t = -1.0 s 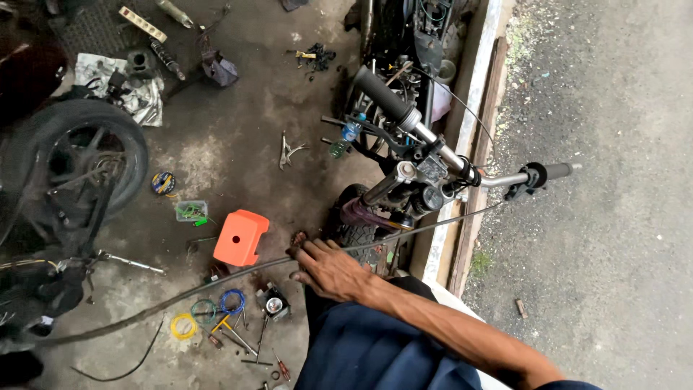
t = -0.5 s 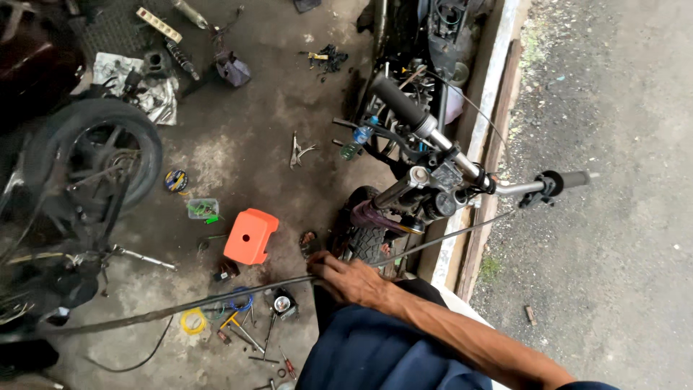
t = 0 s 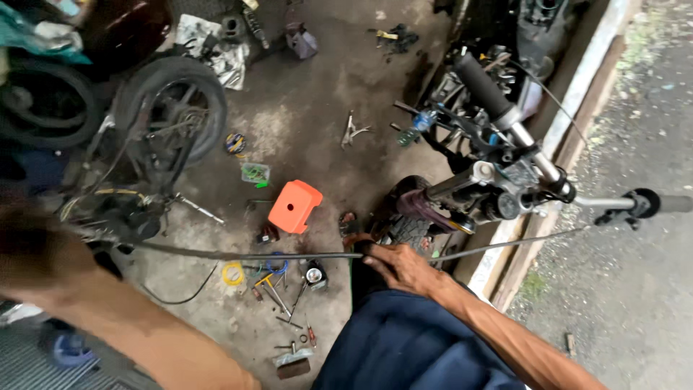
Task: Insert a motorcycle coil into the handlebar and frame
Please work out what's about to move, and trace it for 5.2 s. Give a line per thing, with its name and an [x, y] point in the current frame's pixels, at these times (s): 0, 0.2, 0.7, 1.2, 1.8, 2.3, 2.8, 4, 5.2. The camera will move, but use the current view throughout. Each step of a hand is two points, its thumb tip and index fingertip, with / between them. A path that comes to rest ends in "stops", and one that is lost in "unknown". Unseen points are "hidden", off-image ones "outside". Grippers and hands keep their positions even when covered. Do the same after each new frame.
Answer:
long black control cable: [319, 256] [315, 262] [286, 249] [309, 233] [322, 242] [358, 269] [458, 307] [475, 251] [470, 235]
left hand: outside/[0, 211] outside outside [149, 215]/[170, 176] [180, 186]/[215, 196] [287, 174]/[305, 209] [396, 176]/[402, 182] [445, 208]/[444, 206] [440, 169]/[438, 173]
right hand: [366, 261]/[366, 260] [362, 266]/[371, 270] [280, 260]/[287, 271] [294, 237]/[302, 258] [303, 230]/[311, 258] [317, 238]/[325, 257] [412, 235]/[410, 248] [472, 253]/[470, 256] [464, 233]/[459, 232]

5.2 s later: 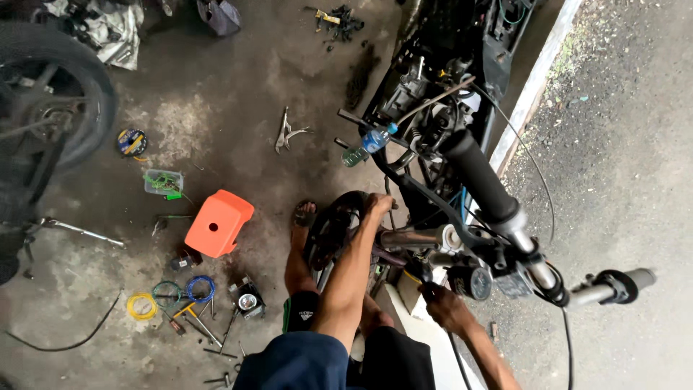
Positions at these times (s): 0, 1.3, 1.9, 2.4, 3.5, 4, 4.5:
long black control cable: [427, 282] [398, 226] [402, 234] [390, 228] [395, 217] [399, 219] [403, 229]
left hand: [393, 204]/[391, 206] [379, 179]/[380, 170] [398, 200]/[395, 202] [382, 185]/[384, 186] [373, 197]/[374, 196] [260, 194]/[260, 194] [281, 196]/[279, 197]
right hand: [426, 298]/[419, 293] [404, 257]/[398, 268] [399, 250]/[403, 253] [415, 270]/[422, 255] [363, 273]/[370, 267] [404, 257]/[410, 250] [414, 256]/[417, 253]

